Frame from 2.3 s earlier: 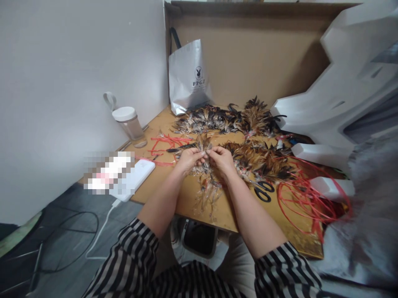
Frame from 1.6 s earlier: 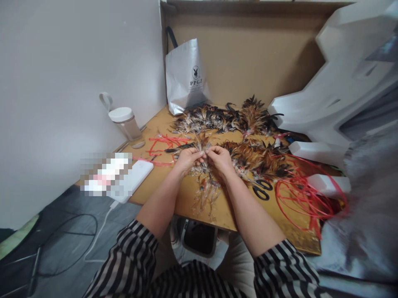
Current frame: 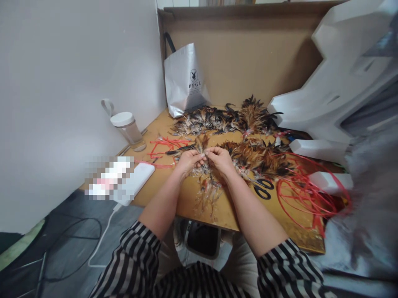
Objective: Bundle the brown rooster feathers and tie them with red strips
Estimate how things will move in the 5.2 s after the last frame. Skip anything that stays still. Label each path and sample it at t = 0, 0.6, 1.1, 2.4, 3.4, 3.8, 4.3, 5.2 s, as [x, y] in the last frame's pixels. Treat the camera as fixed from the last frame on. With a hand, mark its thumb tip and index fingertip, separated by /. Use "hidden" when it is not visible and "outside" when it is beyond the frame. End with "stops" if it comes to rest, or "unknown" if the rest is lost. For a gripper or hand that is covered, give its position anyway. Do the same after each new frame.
small bunch of brown rooster feathers: [201, 147] [202, 146] [202, 146] [194, 140] stops
left hand: [206, 155]/[204, 158] [205, 154]/[203, 157] [205, 154]/[203, 157] [198, 148]/[196, 151] stops
right hand: [206, 152]/[205, 153] [206, 152]/[207, 154] [205, 153]/[206, 154] [231, 138]/[230, 141] [253, 180]/[248, 179] unknown

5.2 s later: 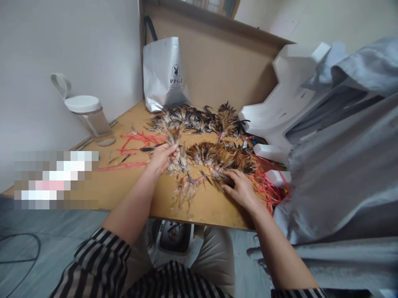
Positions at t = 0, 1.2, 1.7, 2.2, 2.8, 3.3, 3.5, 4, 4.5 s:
right hand: [225, 184]/[223, 174] [216, 145]/[217, 145] [215, 141]/[213, 142] [187, 159]/[187, 161] [187, 156]/[187, 158] [187, 150]/[186, 152] [185, 152]/[185, 154] [184, 153]/[185, 157] [182, 156]/[185, 159]

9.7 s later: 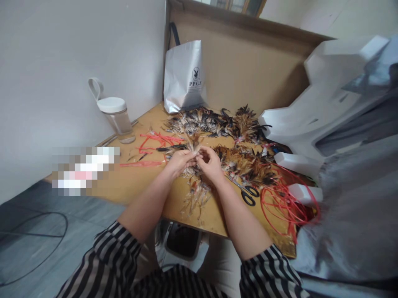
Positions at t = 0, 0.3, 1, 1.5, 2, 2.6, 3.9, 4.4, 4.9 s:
small bunch of brown rooster feathers: [195, 144] [199, 147] [199, 148] [201, 148] [202, 148] [188, 139] [188, 147] [191, 147] [193, 150]
left hand: [198, 154]/[199, 156] [202, 159]/[201, 163] [200, 160]/[200, 164] [201, 161]/[202, 163] [202, 162]/[202, 164] [194, 150]/[195, 151] [192, 155]/[194, 156] [195, 158]/[196, 161] [198, 159]/[196, 165]
right hand: [198, 157]/[199, 149] [200, 154]/[200, 159] [197, 156]/[202, 162] [198, 155]/[201, 161] [199, 155]/[204, 161] [207, 150]/[205, 150] [204, 155]/[204, 159] [195, 156]/[197, 157] [198, 155]/[199, 158]

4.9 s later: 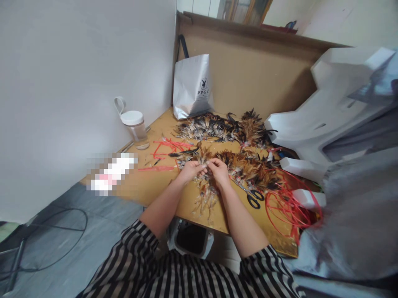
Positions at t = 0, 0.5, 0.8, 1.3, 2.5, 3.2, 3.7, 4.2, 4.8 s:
small bunch of brown rooster feathers: [203, 157] [194, 149] [195, 151] [197, 153] [199, 154] [202, 156] [204, 156] [205, 158] [200, 153]
left hand: [207, 166]/[206, 170] [199, 159]/[199, 160] [200, 159]/[199, 159] [201, 161]/[202, 162] [202, 162]/[203, 163] [205, 165]/[206, 167] [207, 167]/[206, 169] [208, 167]/[207, 171] [204, 162]/[203, 164]
right hand: [208, 162]/[208, 164] [216, 162]/[215, 162] [210, 169]/[208, 166] [214, 165]/[210, 164] [216, 162]/[214, 160] [210, 163]/[209, 165] [208, 164]/[206, 165] [209, 163]/[209, 165] [212, 163]/[211, 164]

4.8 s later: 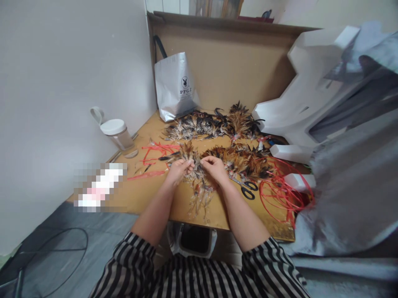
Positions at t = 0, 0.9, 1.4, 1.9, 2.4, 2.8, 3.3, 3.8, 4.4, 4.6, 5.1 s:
right hand: [202, 162]/[201, 163] [202, 172]/[203, 173] [207, 160]/[207, 160] [200, 164]/[201, 164] [198, 167]/[199, 168] [198, 167]/[199, 170] [198, 165]/[198, 169] [197, 166]/[203, 169] [200, 163]/[201, 165] stops

